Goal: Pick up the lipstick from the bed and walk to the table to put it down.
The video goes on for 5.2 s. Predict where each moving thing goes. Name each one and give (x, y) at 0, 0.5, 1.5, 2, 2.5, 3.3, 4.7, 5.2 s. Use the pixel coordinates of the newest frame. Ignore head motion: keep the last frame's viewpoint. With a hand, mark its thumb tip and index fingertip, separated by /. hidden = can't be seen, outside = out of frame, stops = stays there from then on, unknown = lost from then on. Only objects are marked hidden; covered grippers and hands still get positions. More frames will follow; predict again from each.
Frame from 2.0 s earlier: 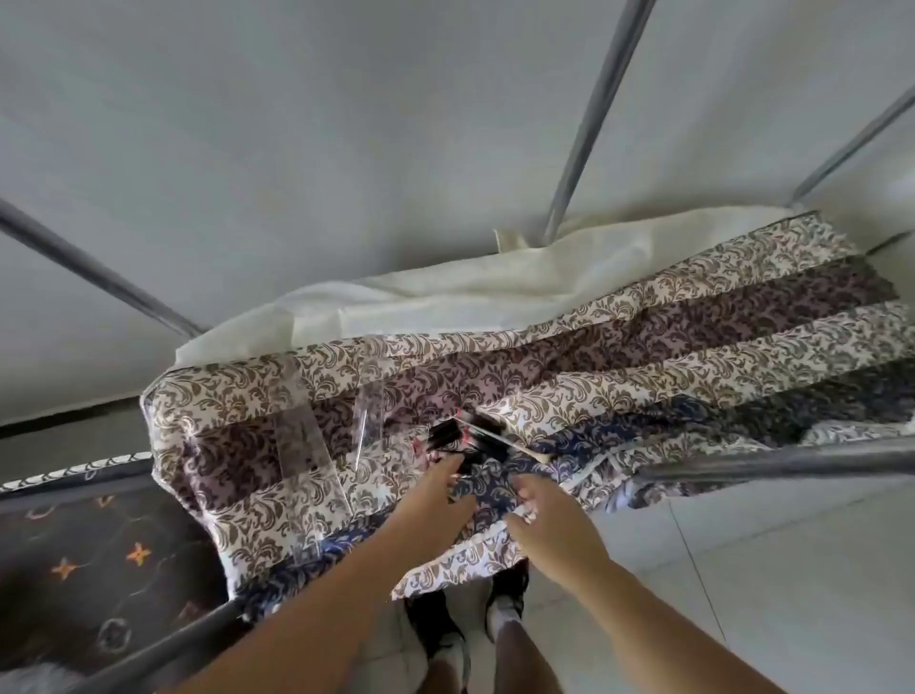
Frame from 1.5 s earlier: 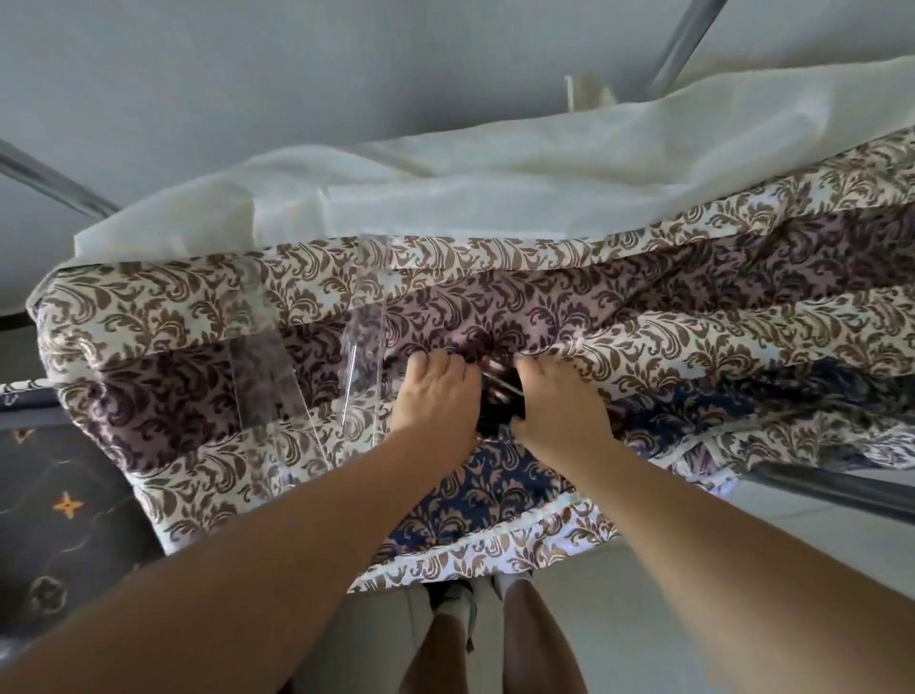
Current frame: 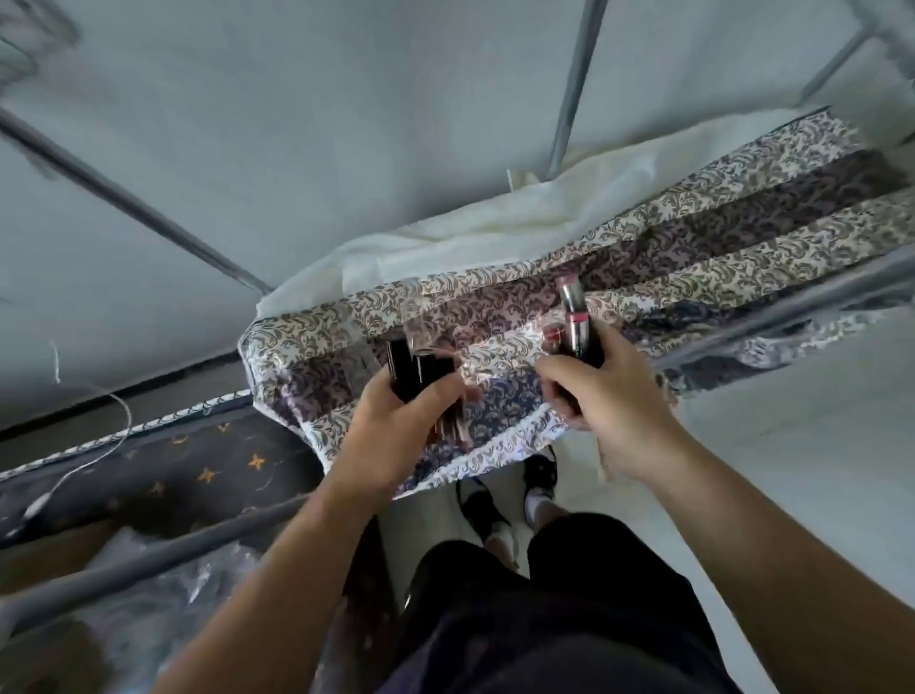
bunch of black lipsticks: (423, 381) (572, 645) outside hidden hidden hidden hidden hidden
bunch of black lipsticks with a makeup brush: (576, 332) outside hidden hidden hidden hidden hidden hidden
left hand: (462, 374)/(463, 365) (625, 690)/(607, 670) outside unknown
right hand: (535, 363)/(545, 357) outside unknown

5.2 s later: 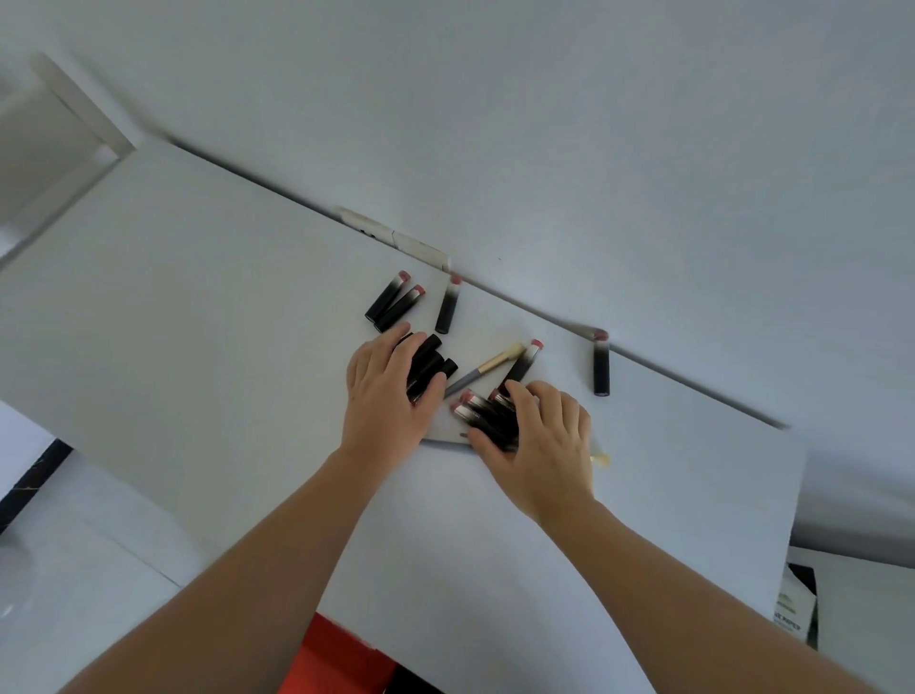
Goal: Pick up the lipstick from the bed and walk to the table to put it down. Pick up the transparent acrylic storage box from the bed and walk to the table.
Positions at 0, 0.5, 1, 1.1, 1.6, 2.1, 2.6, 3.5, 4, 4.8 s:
left hand: (437, 374)/(419, 338) (420, 410)/(424, 372) outside outside outside unknown
right hand: (478, 429)/(513, 390) (609, 453)/(597, 429) outside outside outside outside unknown

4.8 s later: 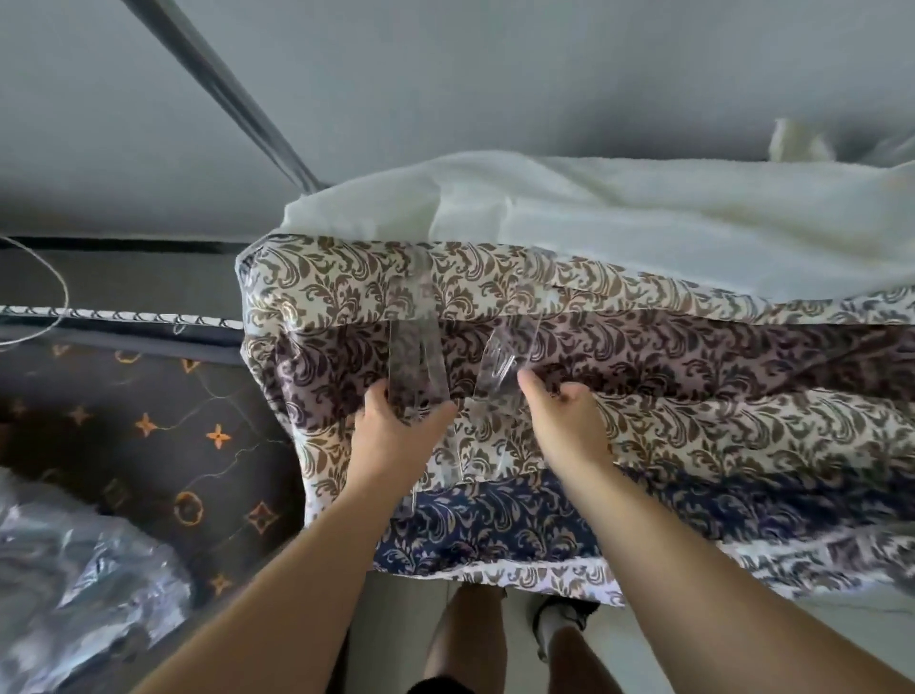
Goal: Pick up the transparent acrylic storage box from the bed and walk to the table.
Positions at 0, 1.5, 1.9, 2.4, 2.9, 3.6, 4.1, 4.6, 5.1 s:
pair of long clear acrylic trays: (419, 369) (463, 423) (396, 436) (445, 417) (698, 656) hidden hidden hidden hidden
long clear acrylic tray: (526, 343) (683, 468) (501, 424) (510, 432) outside hidden hidden hidden hidden
clear acrylic side panel: (500, 361) (637, 471) (568, 450) (497, 427) outside hidden hidden hidden hidden
clear acrylic side panel: (500, 366) hidden hidden hidden outside hidden hidden hidden hidden
left hand: (455, 401)/(386, 377) (495, 476)/(466, 430) (432, 453)/(404, 441) (481, 448)/(459, 428) outside/(706, 674) unknown
right hand: (524, 366)/(548, 387) (623, 467)/(638, 458) (470, 440)/(490, 434) (484, 442)/(498, 438) outside unknown

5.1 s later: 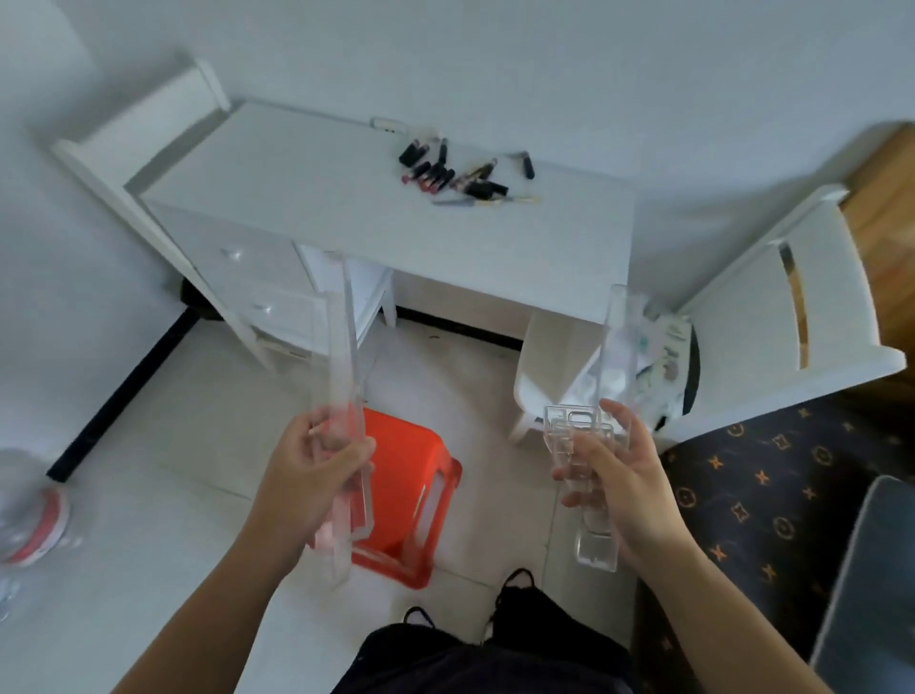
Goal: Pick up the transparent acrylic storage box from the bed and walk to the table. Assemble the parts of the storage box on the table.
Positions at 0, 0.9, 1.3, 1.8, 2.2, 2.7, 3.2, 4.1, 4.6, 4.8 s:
pair of long clear acrylic trays: (340, 415) (461, 187) (449, 156) (398, 132) (398, 141) (403, 145) (393, 165) (385, 154) (370, 153) (370, 153)
long clear acrylic tray: (610, 426) (624, 203) (601, 184) (534, 196) (504, 183) (489, 175) (486, 193) (471, 176) (486, 178) (488, 176)
clear acrylic side panel: (575, 436) (603, 217) (584, 199) (520, 205) (503, 188) (492, 187) (489, 197) (471, 179) (470, 189) (468, 189)
clear acrylic side panel: (580, 452) (624, 216) (601, 194) (523, 202) (505, 188) (493, 182) (483, 196) (465, 174) (480, 194) (479, 195)
left hand: (371, 438)/(349, 413) (470, 208)/(439, 203) (459, 178)/(428, 171) (405, 162)/(389, 152) (394, 178)/(388, 158) (397, 180)/(390, 155) (403, 184)/(399, 149) (407, 152)/(410, 139) (474, 197)/(466, 180) (470, 201)/(466, 183)
right hand: (575, 436)/(592, 401) (602, 215)/(608, 191) (580, 195)/(588, 171) (515, 205)/(527, 186) (491, 202)/(504, 175) (482, 194)/(491, 174) (483, 206)/(489, 183) (464, 185)/(472, 165) (480, 185)/(485, 170) (480, 183)/(487, 168)

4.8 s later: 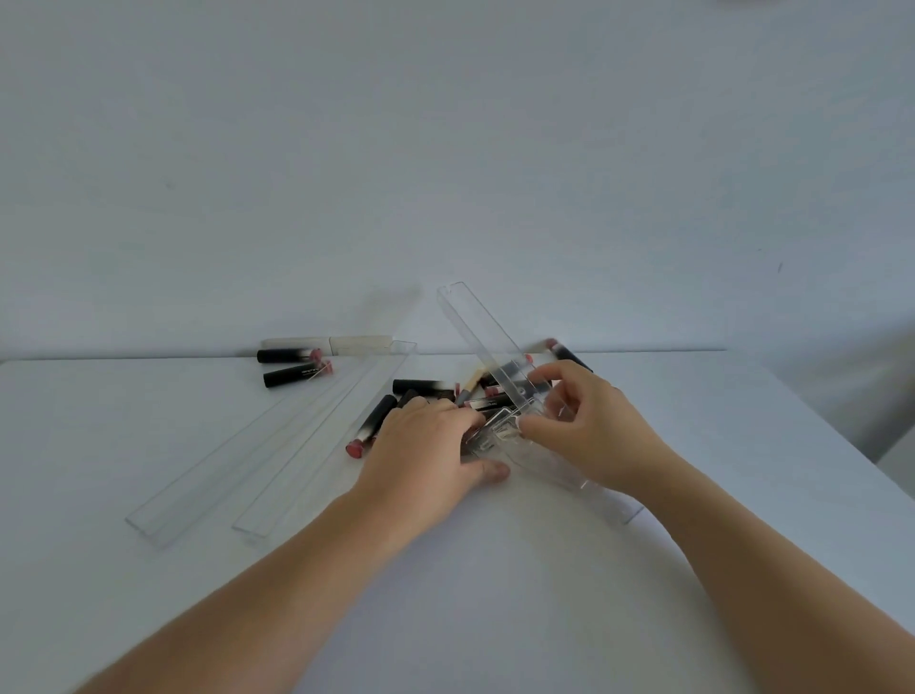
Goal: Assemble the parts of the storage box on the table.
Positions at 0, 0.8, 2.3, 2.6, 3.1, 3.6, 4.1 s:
long clear acrylic tray: (535, 401) (554, 391) (490, 374) (491, 378) (495, 378) (500, 388) (471, 347)
clear acrylic side panel: (496, 434) (442, 405) (366, 363) (367, 365) (364, 370) hidden hidden
left hand: (514, 462)/(482, 420) (433, 366)/(437, 372) (344, 315)/(384, 324) (344, 313)/(377, 305) (365, 330)/(382, 311) (375, 332)/(381, 353) (328, 318)/(341, 338)
right hand: (523, 418)/(526, 385) (537, 405)/(543, 373) (528, 419)/(514, 359) (528, 420)/(514, 366) (531, 423)/(516, 369) (533, 423)/(518, 368) (575, 377)/(588, 311)

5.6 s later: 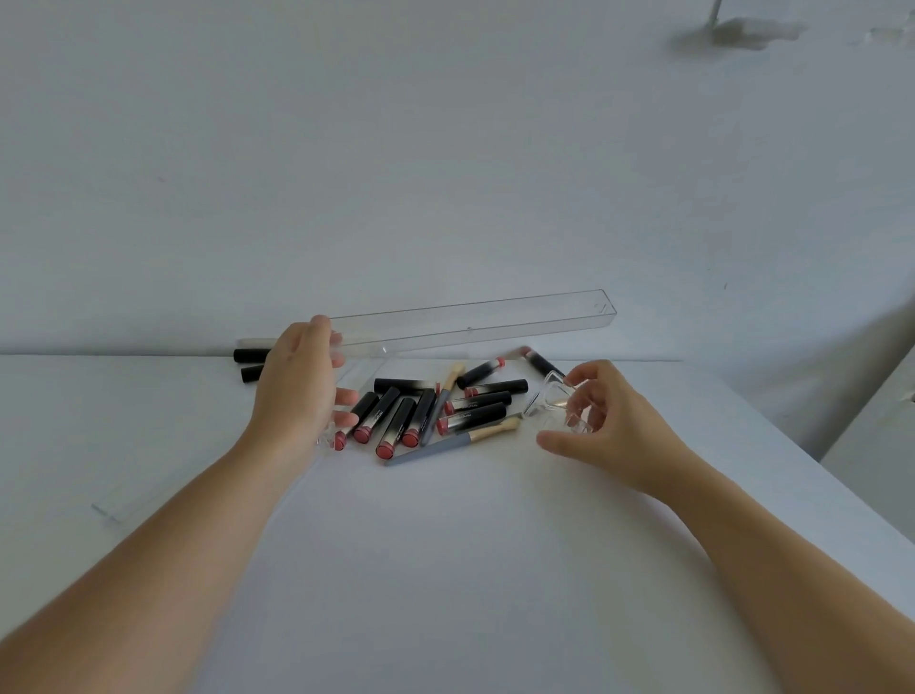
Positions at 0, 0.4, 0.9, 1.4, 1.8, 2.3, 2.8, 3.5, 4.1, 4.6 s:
long clear acrylic tray: (465, 322) (468, 321) (493, 339) (490, 345) (487, 347) (488, 346) (490, 345) (498, 358) (476, 401) (482, 417)
clear acrylic side panel: (333, 389) (329, 386) (344, 388) (348, 387) hidden hidden hidden (352, 408) (323, 461) (322, 488)
clear acrylic side panel: (559, 405) (606, 415) (641, 395) (629, 402) (623, 404) (628, 404) (634, 399) (641, 410) (645, 454) (650, 472)
left hand: (320, 323)/(340, 336) (319, 323)/(341, 335) (333, 319)/(356, 334) (337, 319)/(361, 334) (334, 320)/(358, 342) (337, 318)/(355, 341) (334, 320)/(357, 342) (346, 339)/(371, 359) (319, 386)/(352, 395) (321, 402)/(348, 408)
right hand: (541, 436)/(565, 386) (576, 376)/(569, 379) (647, 328)/(600, 356) (639, 339)/(587, 370) (626, 335)/(584, 367) (632, 337)/(588, 361) (635, 335)/(595, 343) (636, 348)/(600, 365) (612, 394)/(595, 363) (617, 417)/(591, 376)

